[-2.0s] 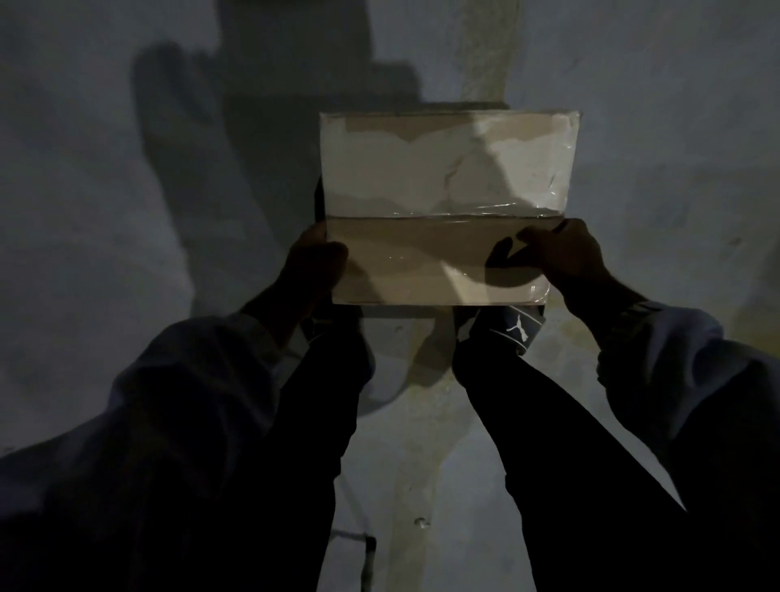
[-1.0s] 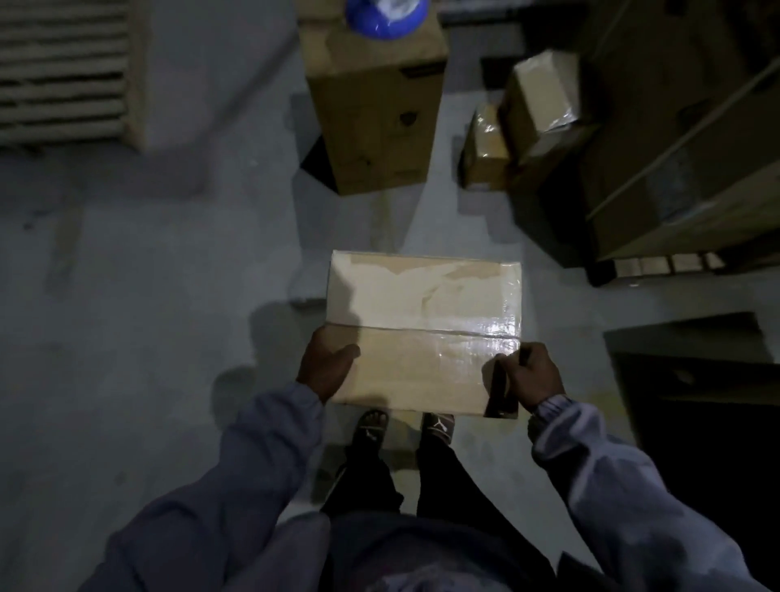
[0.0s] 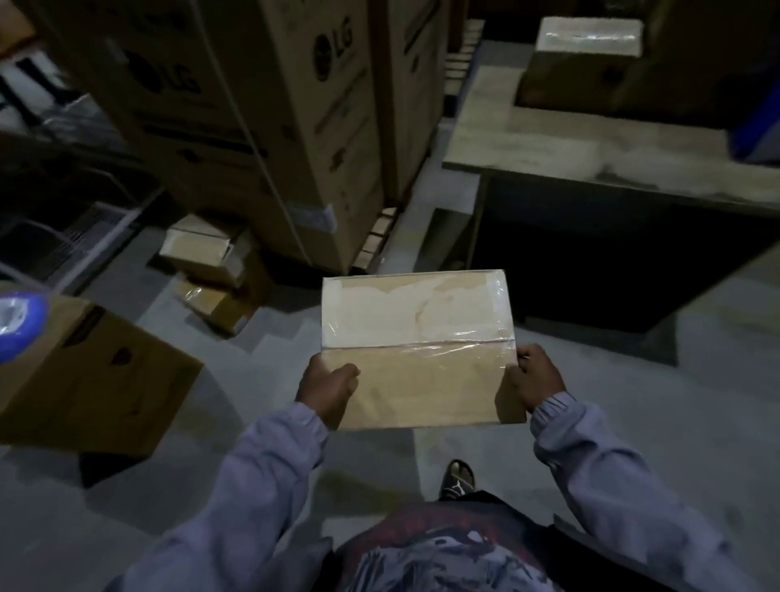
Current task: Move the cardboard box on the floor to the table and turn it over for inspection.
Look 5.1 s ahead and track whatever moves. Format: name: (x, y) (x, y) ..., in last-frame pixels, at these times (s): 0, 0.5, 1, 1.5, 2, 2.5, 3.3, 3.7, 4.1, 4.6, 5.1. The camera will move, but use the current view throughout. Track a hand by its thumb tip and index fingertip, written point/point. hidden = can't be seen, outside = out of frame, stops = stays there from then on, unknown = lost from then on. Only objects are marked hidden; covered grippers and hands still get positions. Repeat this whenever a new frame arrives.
taped PICO cardboard box: (420, 349) (512, 283) (523, 212) (535, 170) (573, 122) (567, 108) (572, 103) (587, 80) (592, 82) (585, 85) (580, 86)
left hand: (356, 368)/(358, 364) (452, 282)/(453, 276) (473, 206)/(473, 197) (490, 157)/(483, 160) (523, 118)/(522, 115) (527, 98)/(514, 111) (522, 101)/(515, 116) (517, 65)/(536, 69) (539, 57)/(534, 66) (513, 77)/(525, 91) (506, 78)/(515, 95)
right hand: (512, 368)/(511, 359) (597, 320)/(597, 310) (594, 248)/(598, 238) (597, 208)/(603, 196) (631, 150)/(632, 144) (624, 129)/(627, 126) (633, 112)/(621, 137) (678, 52)/(649, 99) (657, 82)/(663, 79) (666, 90)/(647, 99) (661, 89)/(641, 101)

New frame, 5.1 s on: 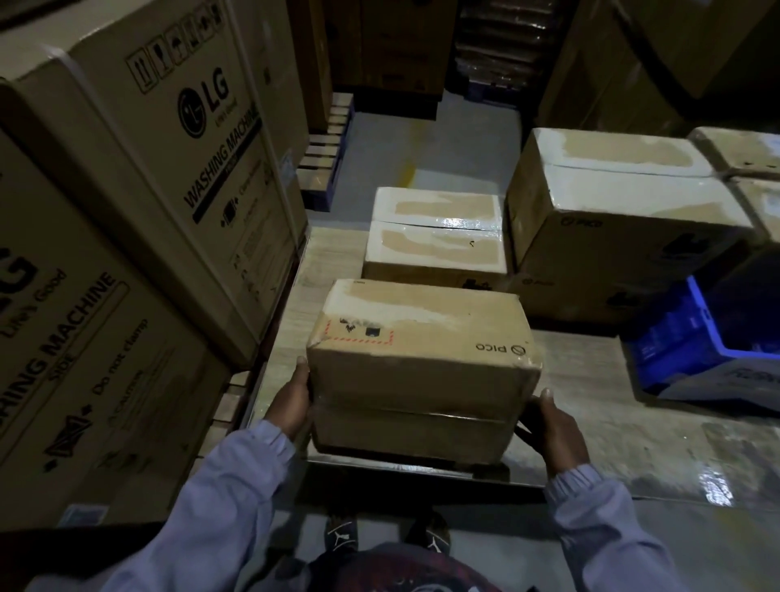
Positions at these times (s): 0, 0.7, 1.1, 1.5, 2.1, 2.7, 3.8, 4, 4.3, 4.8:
taped PICO cardboard box: (422, 370) (421, 386) (421, 388) (427, 388) (437, 380) (446, 367) (428, 376) (436, 369) (431, 358) (403, 352)
left hand: (304, 355)/(326, 375) (334, 398)/(337, 370) (334, 392)/(332, 410) (311, 358)/(341, 376) (347, 362)/(349, 356) (347, 358)/(348, 344) (357, 343)/(366, 336) (365, 338)/(368, 334) (356, 336)/(364, 335) (304, 326)/(308, 314)
right hand: (539, 390)/(513, 399) (499, 403)/(509, 379) (516, 413)/(502, 429) (561, 379)/(525, 399) (541, 382)/(528, 378) (568, 357)/(543, 330) (496, 376)/(502, 347) (508, 376)/(517, 328) (489, 355)/(520, 290) (420, 418)/(454, 335)

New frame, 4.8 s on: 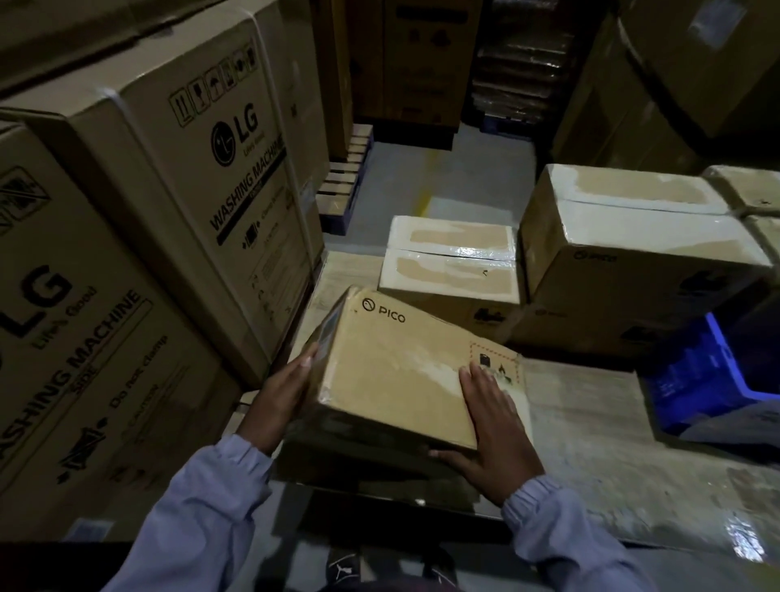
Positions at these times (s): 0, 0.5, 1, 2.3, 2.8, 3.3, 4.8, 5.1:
taped PICO cardboard box: (414, 381) (408, 396) (429, 385) (431, 397) (426, 392) (418, 438) (432, 420) (446, 425)
left hand: (318, 351)/(322, 339) (314, 397)/(318, 370) (325, 382)/(326, 359) unknown
right hand: (430, 449)/(466, 366) (475, 456)/(500, 425) (511, 429)/(524, 394) (484, 467)/(495, 449) (490, 438)/(485, 438) (477, 447)/(483, 476) (515, 451)/(537, 425) (516, 493)/(550, 464)

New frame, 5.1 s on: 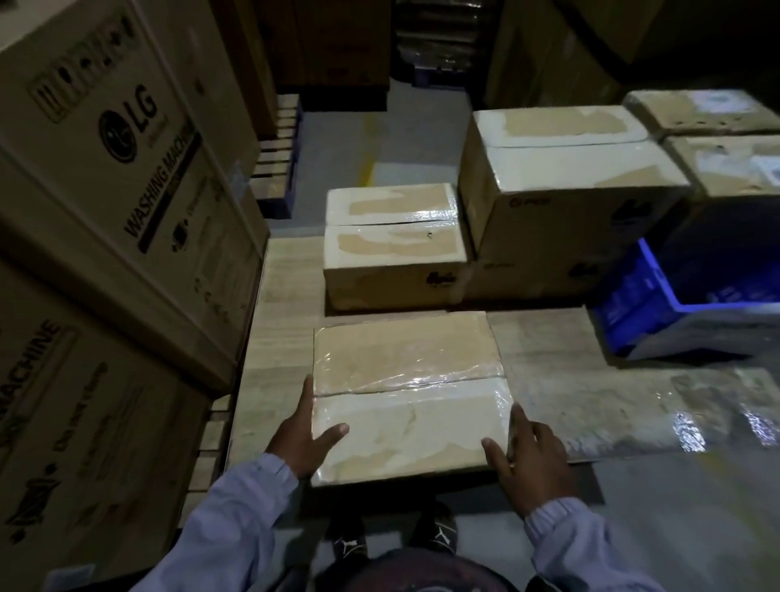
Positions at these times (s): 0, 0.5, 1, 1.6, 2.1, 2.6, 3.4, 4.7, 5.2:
taped PICO cardboard box: (411, 395) (407, 393) (407, 393) (407, 393) (407, 393) (412, 400) (406, 369) stops
left hand: (346, 426)/(309, 374) (372, 453)/(360, 406) (372, 411)/(363, 368) (372, 369)/(353, 330) (346, 351)/(309, 344) (339, 334)/(313, 337) (332, 379)/(308, 361) (364, 344)/(353, 308) (396, 350)/(389, 310)
right hand: (486, 445)/(514, 410) (438, 439)/(448, 393) (436, 405)/(449, 370) (434, 356)/(448, 318) (473, 324)/(496, 323) (501, 311)/(500, 327) (486, 369)/(501, 343) (386, 358)/(399, 312) (437, 344)/(448, 312)

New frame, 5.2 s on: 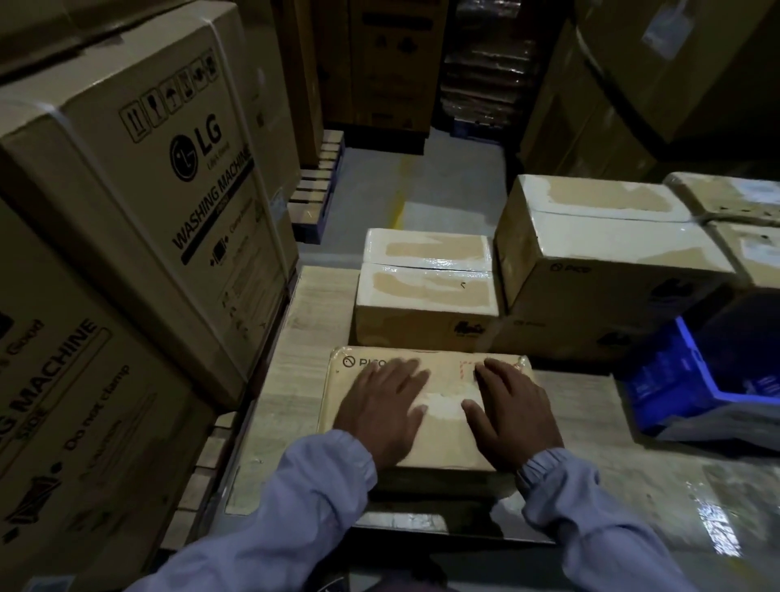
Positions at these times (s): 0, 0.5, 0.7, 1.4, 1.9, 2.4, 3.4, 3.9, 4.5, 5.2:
taped PICO cardboard box: (430, 419) (430, 419) (430, 419) (427, 427) (425, 444) (420, 447) (420, 447) (420, 447) (420, 447) (419, 454)
left hand: (425, 401)/(422, 358) (387, 377)/(360, 335) (359, 367)/(327, 348) (310, 366)/(332, 390) (339, 464)/(336, 441) (370, 488)/(340, 417) (389, 475)/(381, 423) (392, 430)/(389, 388) (390, 407)/(388, 369) (357, 394)/(331, 391)
right hand: (468, 401)/(480, 367) (489, 387)/(509, 350) (511, 382)/(548, 366) (548, 383)/(522, 415) (523, 488)/(518, 475) (470, 493)/(497, 447) (451, 478)/(465, 438) (445, 442)/(462, 404) (456, 409)/(475, 373) (493, 411)/(506, 408)

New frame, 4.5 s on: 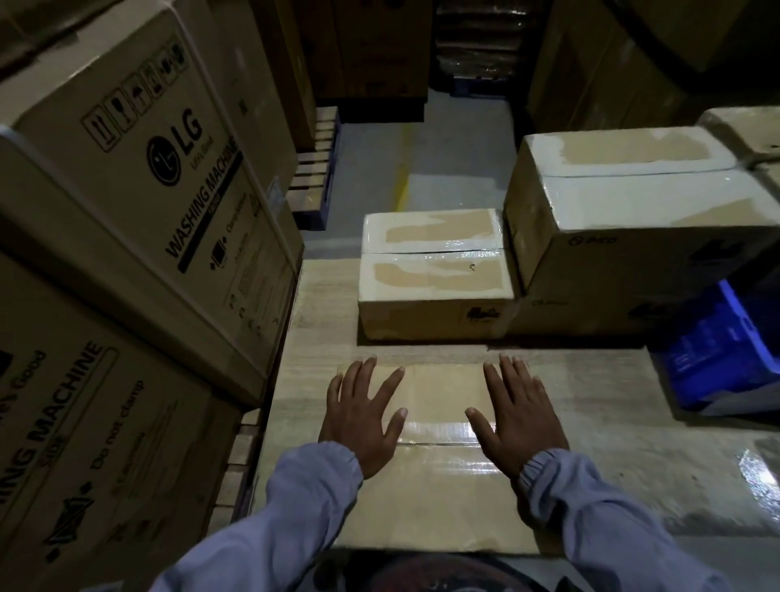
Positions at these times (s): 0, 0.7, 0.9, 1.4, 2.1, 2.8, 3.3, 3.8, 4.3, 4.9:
taped PICO cardboard box: (436, 452) (436, 459) (439, 480) (439, 426) (441, 439) (444, 438) (444, 438) (444, 438) (444, 438) (450, 430)
left hand: (402, 410)/(396, 369) (365, 399)/(339, 396) (359, 408)/(347, 411) (316, 385)/(338, 395) (349, 446)/(313, 415) (374, 425)/(357, 388) (398, 413)/(385, 363) (435, 422)/(418, 369) (409, 415)/(393, 364) (341, 426)/(320, 388)
right hand: (472, 407)/(491, 365) (513, 406)/(528, 400) (526, 412)/(533, 409) (562, 375)/(562, 383) (541, 445)/(558, 411) (415, 453)/(408, 410) (443, 437)/(438, 383) (489, 426)/(488, 372) (509, 406)/(523, 359) (550, 456)/(551, 385)

